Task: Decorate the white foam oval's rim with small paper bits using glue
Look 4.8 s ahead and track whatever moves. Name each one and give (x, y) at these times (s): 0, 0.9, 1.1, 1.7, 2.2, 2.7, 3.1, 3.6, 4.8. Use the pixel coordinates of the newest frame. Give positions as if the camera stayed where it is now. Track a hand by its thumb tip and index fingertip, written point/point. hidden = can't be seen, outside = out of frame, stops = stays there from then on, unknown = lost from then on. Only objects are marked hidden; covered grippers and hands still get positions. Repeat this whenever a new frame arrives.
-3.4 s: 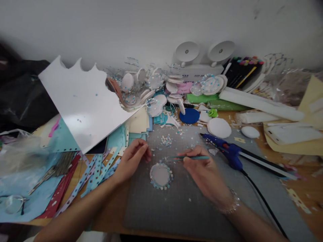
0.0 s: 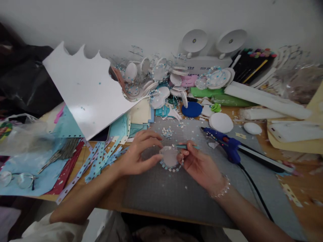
teal tweezers: (185, 147) (192, 145) (193, 146) (191, 153) (191, 154) (193, 158) (193, 154) (185, 155) (199, 158)
white foam oval rimmed with paper bits: (171, 159) (168, 165) stops
left hand: (160, 155)/(165, 149) (167, 158)/(171, 155) (166, 158)/(170, 151) (165, 155)/(165, 152) (163, 153)/(166, 153) (163, 154)/(165, 155) (165, 163)/(168, 164) (165, 166)/(167, 168) (166, 167)/(169, 166)
right hand: (189, 145)/(191, 146) (189, 145)/(194, 146) (190, 145)/(194, 147) (183, 154)/(192, 153) (184, 156)/(192, 154) (183, 161)/(193, 158) (185, 156)/(192, 152) (185, 152)/(187, 152) (191, 161)/(199, 157)

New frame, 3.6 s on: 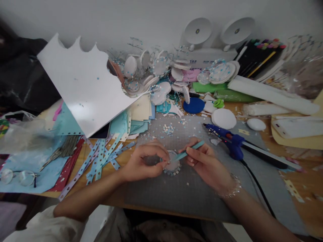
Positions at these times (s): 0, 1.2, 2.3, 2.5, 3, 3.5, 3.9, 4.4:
teal tweezers: (188, 153) (203, 156) (198, 155) (197, 154) (194, 153) (196, 153) (194, 152) (194, 150)
right hand: (187, 149)/(190, 149) (193, 159)/(203, 154) (192, 154)/(199, 152) (191, 154)/(198, 153) (192, 151)/(196, 151) (191, 153)/(197, 151) (189, 152)/(194, 151) (195, 149)/(199, 150)

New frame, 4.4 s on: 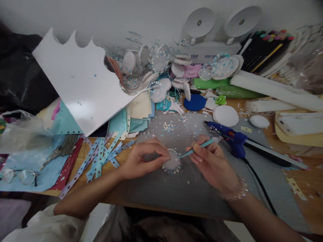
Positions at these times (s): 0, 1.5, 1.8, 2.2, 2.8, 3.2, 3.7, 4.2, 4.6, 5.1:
teal tweezers: (195, 149) (140, 159) (141, 161) (143, 161) (151, 168) stops
blue hot glue gun: (231, 136) (231, 136) (229, 138) (249, 117) (212, 142) (210, 144) (211, 144) (211, 144) (212, 145) (216, 146)
left hand: (167, 160)/(170, 161) (149, 138)/(147, 152) (152, 139)/(149, 153) (155, 141)/(151, 154) (163, 153)/(154, 168) (164, 155)/(156, 171) (165, 155)/(156, 171) (165, 155)/(156, 171) (164, 156)/(158, 170) (165, 154)/(158, 169)

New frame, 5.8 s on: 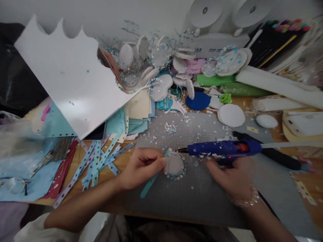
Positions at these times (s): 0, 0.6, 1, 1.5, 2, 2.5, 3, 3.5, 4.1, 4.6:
teal tweezers: (155, 175) (155, 178) (155, 177) (149, 179) (140, 205) (158, 197) (196, 197) (221, 149) (216, 153) (213, 155)
blue hot glue gun: (225, 150) (223, 151) (222, 152) (242, 132) (238, 135) (239, 139) stops
white foam oval rimmed with paper bits: (175, 165) (175, 165) (174, 165) (173, 166) (173, 166) (173, 166) (173, 166) (174, 164) (172, 174) (172, 175)
left hand: (167, 159)/(161, 176) (169, 161)/(162, 177) (169, 161)/(163, 177) (160, 156)/(160, 171) (149, 176)/(151, 192) (164, 171)/(166, 186) (183, 155)/(179, 176) (173, 156)/(173, 158) (172, 157)/(169, 166) (172, 157)/(169, 166)
right hand: (208, 155)/(215, 165) (206, 155)/(215, 165) (207, 156)/(219, 169) (235, 138)/(240, 134) (233, 143)/(236, 141) (260, 217)/(260, 195) (200, 187)/(185, 182) (208, 147)/(211, 149) (209, 153)/(211, 157) (203, 157)/(204, 159)

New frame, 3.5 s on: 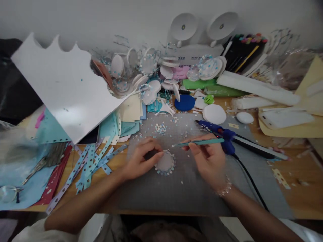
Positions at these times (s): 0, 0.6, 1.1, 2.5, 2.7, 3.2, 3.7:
teal tweezers: (200, 143) (196, 147) (193, 148) (188, 148) (187, 149) (188, 148) (193, 147)
white foam oval rimmed with paper bits: (165, 162) (162, 171) (162, 172) (162, 173) (163, 173) (164, 172) (163, 171)
left hand: (162, 153)/(162, 156) (160, 153)/(157, 162) (160, 154)/(158, 162) (159, 155)/(158, 164) (159, 155)/(158, 164) (158, 154)/(158, 163) (158, 153)/(158, 161)
right hand: (190, 142)/(193, 144) (190, 147)/(192, 150) (185, 151)/(186, 152) (182, 151)/(183, 152) (182, 151)/(183, 152) (183, 148)/(184, 149) (188, 148)/(190, 147)

